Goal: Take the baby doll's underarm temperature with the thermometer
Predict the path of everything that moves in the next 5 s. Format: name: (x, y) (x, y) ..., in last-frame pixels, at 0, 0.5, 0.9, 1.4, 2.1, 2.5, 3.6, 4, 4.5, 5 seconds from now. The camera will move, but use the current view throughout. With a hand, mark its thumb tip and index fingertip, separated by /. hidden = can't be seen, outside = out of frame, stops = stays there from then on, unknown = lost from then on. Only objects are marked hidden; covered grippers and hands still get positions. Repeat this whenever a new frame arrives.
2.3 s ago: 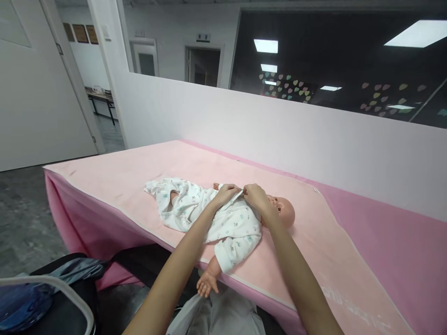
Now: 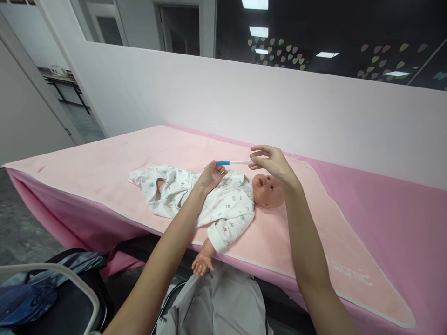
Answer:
left hand: (216, 158)/(216, 166) (214, 156)/(215, 168) (213, 155)/(215, 168) (216, 157)/(215, 167) (215, 158)/(214, 167) (217, 157)/(216, 169) (243, 186)/(245, 183) (241, 185)/(242, 186) stops
right hand: (252, 158)/(251, 150) (251, 158)/(248, 153) (255, 162)/(247, 155) (253, 161)/(249, 155) (252, 152)/(252, 150) (252, 153)/(252, 150) (245, 192)/(243, 198) (240, 193)/(239, 193) (243, 192)/(239, 192) (246, 191)/(242, 189)

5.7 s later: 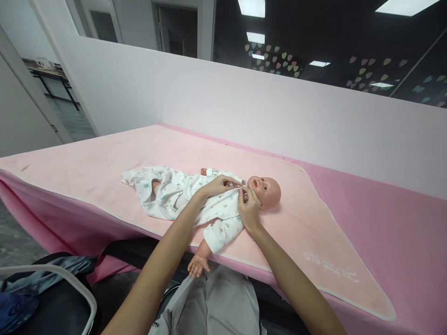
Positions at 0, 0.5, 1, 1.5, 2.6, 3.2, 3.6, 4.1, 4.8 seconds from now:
left hand: (237, 189)/(242, 187) (239, 188)/(240, 189) (240, 186)/(240, 186) (239, 191)/(241, 188) (236, 189)/(240, 187) (232, 189)/(235, 189) (222, 197)/(225, 192) stops
right hand: (243, 191)/(238, 189) (243, 190)/(239, 190) (242, 190)/(237, 188) (241, 190)/(237, 190) (243, 190)/(239, 190) (243, 193)/(236, 192) (228, 197)/(222, 189) (225, 197)/(224, 197) (229, 195)/(227, 197)

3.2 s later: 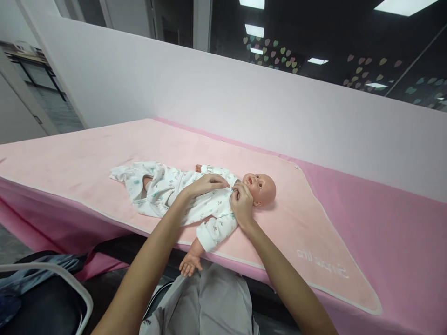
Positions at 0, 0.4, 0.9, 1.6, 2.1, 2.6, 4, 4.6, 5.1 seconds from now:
left hand: (226, 186)/(230, 187) (216, 194)/(219, 189) (215, 196)/(218, 192) (215, 196)/(218, 192) (214, 194)/(218, 193) (214, 193)/(218, 193) (214, 188)/(217, 184) (198, 201)/(201, 193) (197, 198)/(200, 193)
right hand: (238, 191)/(231, 190) (222, 195)/(217, 187) (220, 194)/(218, 194) (224, 193)/(222, 194) (222, 193)/(221, 195) (221, 192)/(220, 194) (219, 194)/(220, 188) (205, 197)/(204, 197) (204, 194)/(205, 194)

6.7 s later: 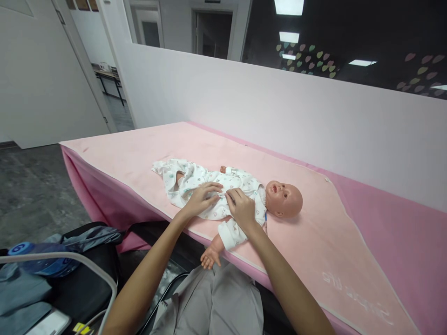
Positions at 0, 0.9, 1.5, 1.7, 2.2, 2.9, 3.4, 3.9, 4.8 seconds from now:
glass thermometer with blue end: (266, 217) (266, 217) (266, 217) (266, 217) (266, 217) (288, 239) (312, 204) (296, 209) (272, 216)
right hand: (228, 194)/(227, 195) (230, 192)/(230, 192) (229, 193)/(229, 194) (230, 193)/(229, 194) (242, 215)/(240, 202) (311, 242)/(304, 244) (320, 191)/(311, 206) unknown

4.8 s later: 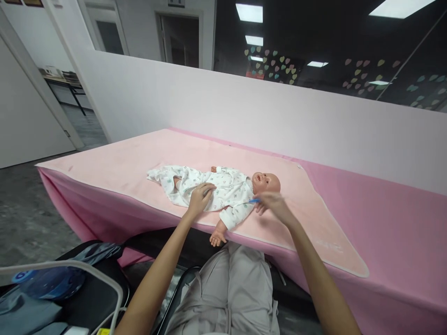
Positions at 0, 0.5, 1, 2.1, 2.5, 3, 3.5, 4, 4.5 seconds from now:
left hand: (211, 191)/(217, 190) (209, 173)/(212, 171) (241, 180)/(241, 185) (244, 179)/(244, 182) (245, 180)/(245, 182) (243, 179)/(243, 181) (233, 179)/(232, 185) (232, 188)/(232, 187) (232, 185)/(234, 184)
right hand: (267, 192)/(264, 191) (267, 212)/(256, 200) (245, 186)/(239, 180) (245, 183)/(241, 178) (245, 184)/(241, 179) (247, 184)/(241, 179) (248, 187)/(240, 183) (240, 188)/(236, 186) (233, 188)/(232, 188)

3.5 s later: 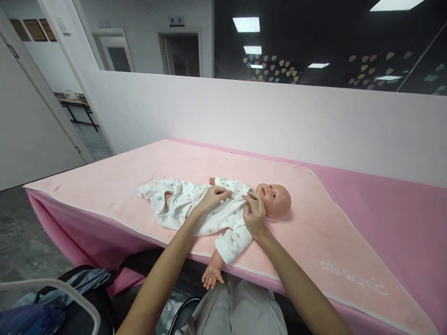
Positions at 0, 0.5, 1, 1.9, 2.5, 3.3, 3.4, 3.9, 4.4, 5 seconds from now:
left hand: (233, 193)/(232, 199) (231, 204)/(232, 202) (231, 202)/(234, 199) (230, 201)/(231, 201) (223, 205)/(224, 196) (212, 206)/(216, 206) (211, 204)/(216, 205) (214, 207)/(218, 203) (213, 208)/(218, 203) (214, 207)/(216, 206)
right hand: (251, 203)/(241, 198) (242, 205)/(236, 202) (233, 205)/(231, 205) (233, 204)/(232, 203) (234, 206)/(234, 208) stops

